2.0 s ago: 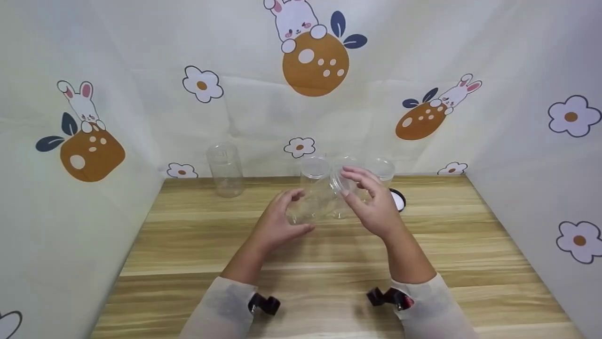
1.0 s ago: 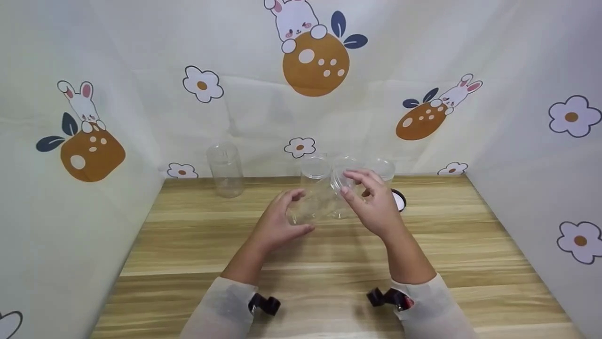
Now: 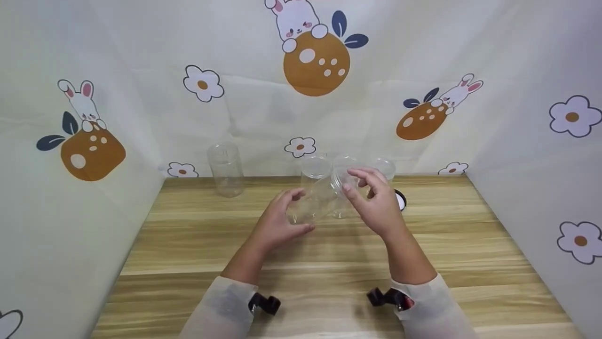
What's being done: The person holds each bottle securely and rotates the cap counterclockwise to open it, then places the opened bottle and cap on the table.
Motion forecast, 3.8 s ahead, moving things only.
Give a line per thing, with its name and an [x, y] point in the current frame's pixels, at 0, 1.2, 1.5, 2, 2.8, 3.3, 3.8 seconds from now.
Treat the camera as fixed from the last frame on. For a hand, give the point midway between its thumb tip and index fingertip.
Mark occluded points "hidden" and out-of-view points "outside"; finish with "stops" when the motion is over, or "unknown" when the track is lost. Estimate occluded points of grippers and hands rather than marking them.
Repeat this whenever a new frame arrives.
clear plastic cap: [342, 183] [345, 182] [345, 184] [344, 182] [345, 182] [345, 183] [356, 178]

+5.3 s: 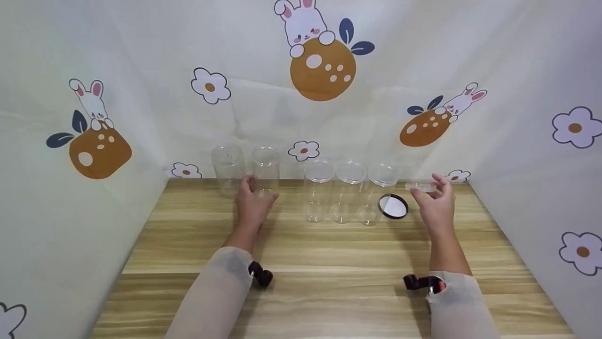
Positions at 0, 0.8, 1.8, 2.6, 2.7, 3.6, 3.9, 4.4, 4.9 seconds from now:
clear plastic cap: [421, 187] [421, 207] stops
clear plastic cap: [319, 171] [319, 171] [319, 171] [319, 171] [319, 171] [319, 171] [315, 169] [323, 167] [347, 177]
left hand: [262, 186] [255, 188] [251, 190] [268, 201] [274, 202] [309, 203] stops
right hand: [419, 183] [416, 207] [421, 200] [409, 179] [407, 177] [403, 174] [404, 173] [388, 173] [355, 175]

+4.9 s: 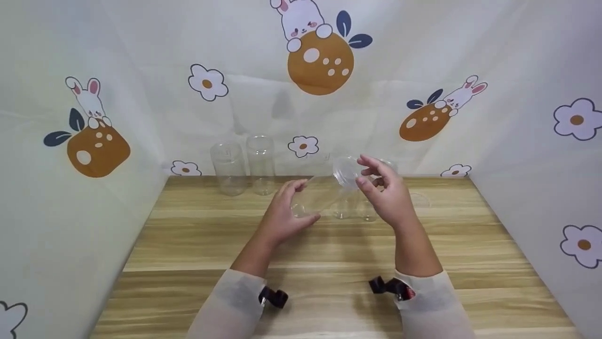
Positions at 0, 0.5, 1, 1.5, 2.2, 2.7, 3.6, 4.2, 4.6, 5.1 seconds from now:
right hand: [355, 170] [345, 172] [342, 176] [343, 179] [346, 178] [347, 179] [348, 176] stops

